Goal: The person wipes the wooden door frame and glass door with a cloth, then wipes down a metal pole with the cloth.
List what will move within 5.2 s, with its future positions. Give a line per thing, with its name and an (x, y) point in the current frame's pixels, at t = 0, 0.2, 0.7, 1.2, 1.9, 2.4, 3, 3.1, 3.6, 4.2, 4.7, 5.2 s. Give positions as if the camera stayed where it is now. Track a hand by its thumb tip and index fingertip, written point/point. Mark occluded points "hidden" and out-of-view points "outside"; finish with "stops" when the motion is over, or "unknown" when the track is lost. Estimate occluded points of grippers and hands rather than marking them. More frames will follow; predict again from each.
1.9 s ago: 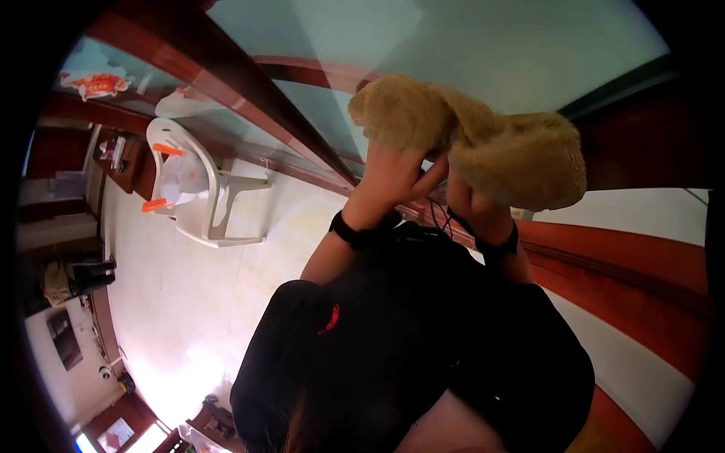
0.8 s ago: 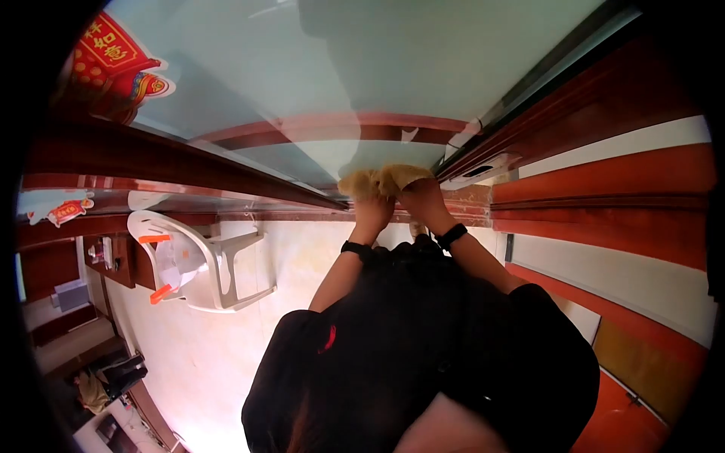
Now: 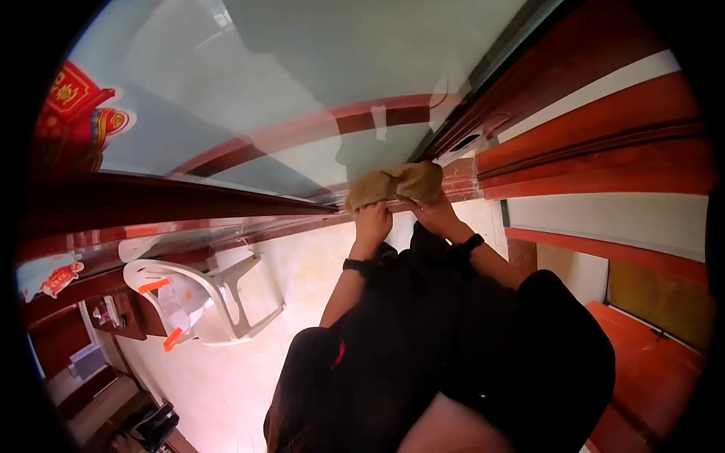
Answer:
tan cleaning cloth: (394, 183) (413, 177) (448, 162) (445, 167) (507, 137) (489, 135) (496, 138) (495, 138) (506, 124) (476, 133) (462, 141) (452, 150)
left hand: (387, 211)/(382, 196) (399, 203)/(396, 183) (425, 175)/(428, 156) (439, 177)/(428, 168) (488, 155)/(474, 144) (483, 141)/(477, 141) (488, 142)/(486, 139) (488, 141)/(486, 138) (487, 144)/(482, 139) (460, 154)/(454, 149) (456, 161)/(449, 158) (446, 166)/(435, 165)
right hand: (407, 204)/(407, 184) (423, 197)/(424, 179) (462, 162)/(463, 149) (466, 169)/(464, 156) (509, 140)/(512, 126) (478, 147)/(476, 123) (487, 150)/(482, 127) (487, 150)/(479, 128) (500, 139)/(503, 119) (463, 150)/(462, 139) (453, 160)/(443, 143) (447, 169)/(440, 153)

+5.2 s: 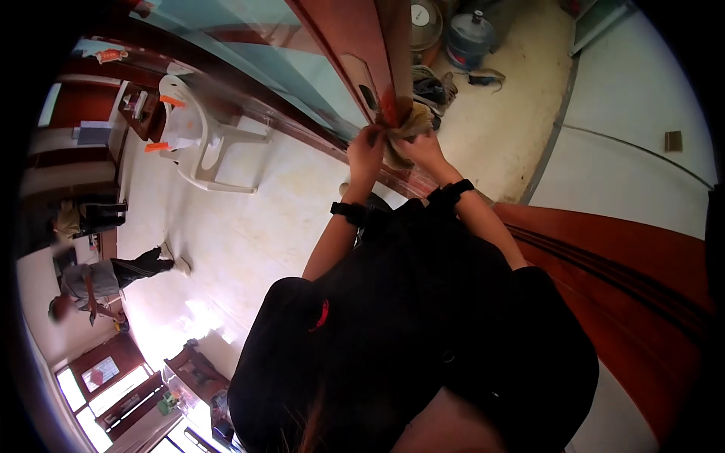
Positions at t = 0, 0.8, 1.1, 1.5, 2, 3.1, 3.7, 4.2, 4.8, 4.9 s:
tan cleaning cloth: (406, 127) (388, 120) (391, 125) (394, 129) (399, 141) (390, 82) (374, 84) (362, 75) (363, 67) (359, 59)
left hand: (382, 132)/(377, 127) (378, 138)/(377, 113) (376, 145)/(380, 118) (383, 155)/(380, 124) (391, 171)/(389, 146) (391, 117)/(403, 86) (376, 123)/(377, 95) (370, 101)/(360, 73) (377, 94)/(363, 72) (373, 74)/(353, 46)
right hand: (389, 140)/(396, 124) (389, 120)/(399, 90) (390, 126)/(400, 97) (390, 131)/(399, 106) (399, 147)/(403, 127) (394, 82)/(388, 65) (376, 80)/(370, 59) (364, 79)/(340, 62) (363, 61)/(350, 56) (364, 50)/(350, 48)

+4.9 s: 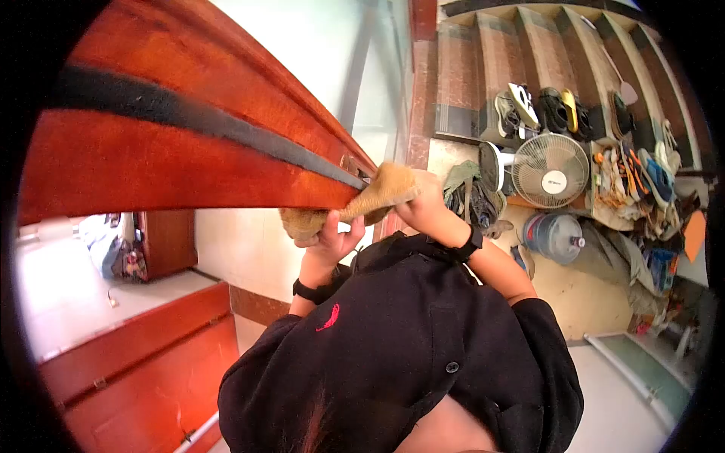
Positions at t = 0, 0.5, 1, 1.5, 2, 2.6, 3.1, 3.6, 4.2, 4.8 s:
tan cleaning cloth: (362, 202) (316, 151) (338, 176) (367, 190) (375, 192) (375, 190) (372, 204) (371, 222) (365, 254) (375, 290)
left hand: (359, 216)/(340, 209) (359, 195)/(251, 195) (349, 187)/(291, 224) (377, 199)/(338, 198) (380, 205)/(360, 193) (376, 195)/(324, 185) (376, 201)/(346, 193) (374, 219)/(344, 210) (367, 253)/(339, 246) (374, 296)/(362, 298)
right hand: (389, 193)/(382, 181) (319, 192)/(281, 158) (351, 205)/(327, 164) (378, 211)/(362, 190) (386, 216)/(374, 194) (375, 198)/(372, 176) (381, 202)/(374, 172) (380, 219)/(372, 192) (373, 253)/(366, 232) (378, 276)/(364, 270)

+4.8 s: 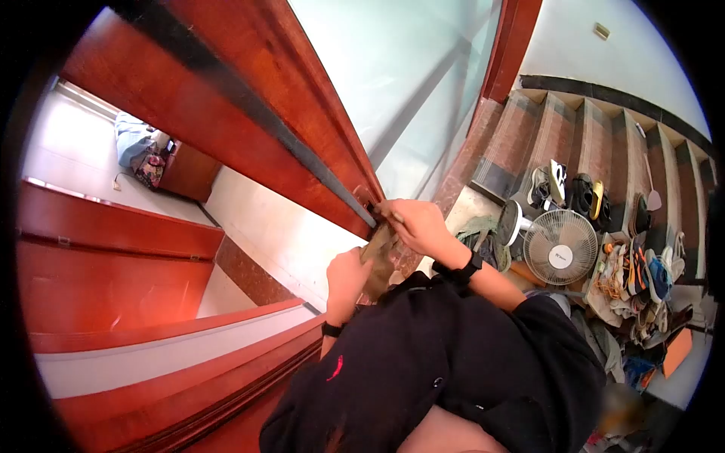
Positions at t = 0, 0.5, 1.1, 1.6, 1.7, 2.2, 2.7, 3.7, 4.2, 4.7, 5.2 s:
tan cleaning cloth: (379, 243) (394, 158) (376, 149) (384, 219) (383, 220) (376, 300) (332, 368) outside (289, 434) (305, 410) (275, 424)
left hand: (372, 257)/(360, 258) (384, 251)/(372, 235) (375, 258)/(366, 232) (383, 288)/(385, 262) (383, 291)/(385, 264) (400, 355)/(370, 343) (340, 425)/(316, 424) outside (302, 450)/outside (324, 421)/(303, 429) (321, 429)/(299, 432)
right hand: (393, 220)/(384, 207) (406, 172)/(402, 139) (356, 189)/(353, 158) (384, 226)/(390, 216) (382, 224)/(389, 209) (384, 300)/(371, 296) (358, 336)/(347, 335) (269, 444)/(248, 443) (302, 425)/(280, 428) (317, 408)/(302, 409) (271, 424)/(243, 413)

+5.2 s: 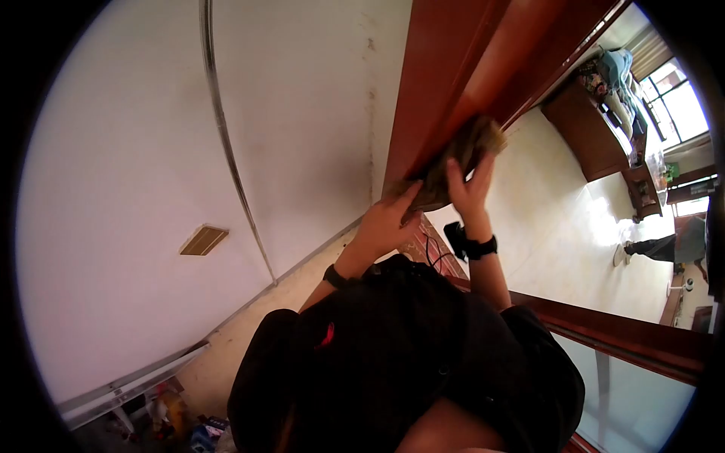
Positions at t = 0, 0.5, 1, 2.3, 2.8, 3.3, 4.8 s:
tan cleaning cloth: (447, 164) (460, 136) (437, 174) (357, 195) (273, 222) (293, 175) (274, 179)
grey duster with long metal pole: (227, 142) (227, 142) (227, 142) (227, 142) (227, 142) (250, 111) (317, 119)
left hand: (417, 216)/(416, 182) (421, 207)/(416, 165) (408, 231)/(404, 195) (311, 214)/(297, 202) (236, 233)/(204, 241) (257, 168)/(238, 148) (273, 215)/(266, 207)
right hand: (450, 160)/(481, 138) (470, 99)/(500, 74) (444, 153)/(455, 133) (395, 178)/(406, 159) (343, 195)/(337, 182) (330, 202)/(321, 180) (259, 186)/(259, 146)

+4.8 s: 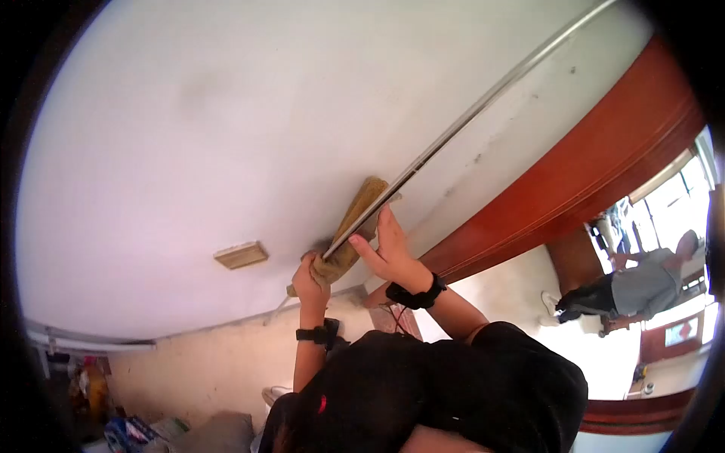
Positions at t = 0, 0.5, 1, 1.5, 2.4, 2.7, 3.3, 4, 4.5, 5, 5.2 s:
tan cleaning cloth: (349, 232) (367, 230) (344, 261) (352, 276) (401, 294) (352, 285) (325, 277) (341, 303) (359, 324) (384, 322) (382, 316)
grey duster with long metal pole: (391, 190) (413, 198) (386, 239) (397, 257) (489, 288) (441, 257) (390, 259) (387, 290) (400, 302) (427, 314) (421, 314)
left hand: (319, 263)/(315, 252) (368, 254)/(356, 233) (359, 272)/(348, 253) (358, 287)/(358, 272) (381, 325)/(386, 301) (351, 309)/(354, 290) (331, 301)/(338, 282) (343, 320)/(353, 300) (342, 324)/(354, 306) (355, 323)/(359, 312) (360, 326)/(364, 312)
right hand: (353, 236)/(369, 199) (383, 227)/(376, 191) (359, 251)/(346, 240) (369, 274)/(359, 261) (426, 310)/(419, 278) (380, 273)/(361, 269) (339, 265)/(332, 270) (337, 294)/(349, 291) (354, 319)/(392, 299) (408, 332)/(435, 302) (401, 335)/(429, 306)

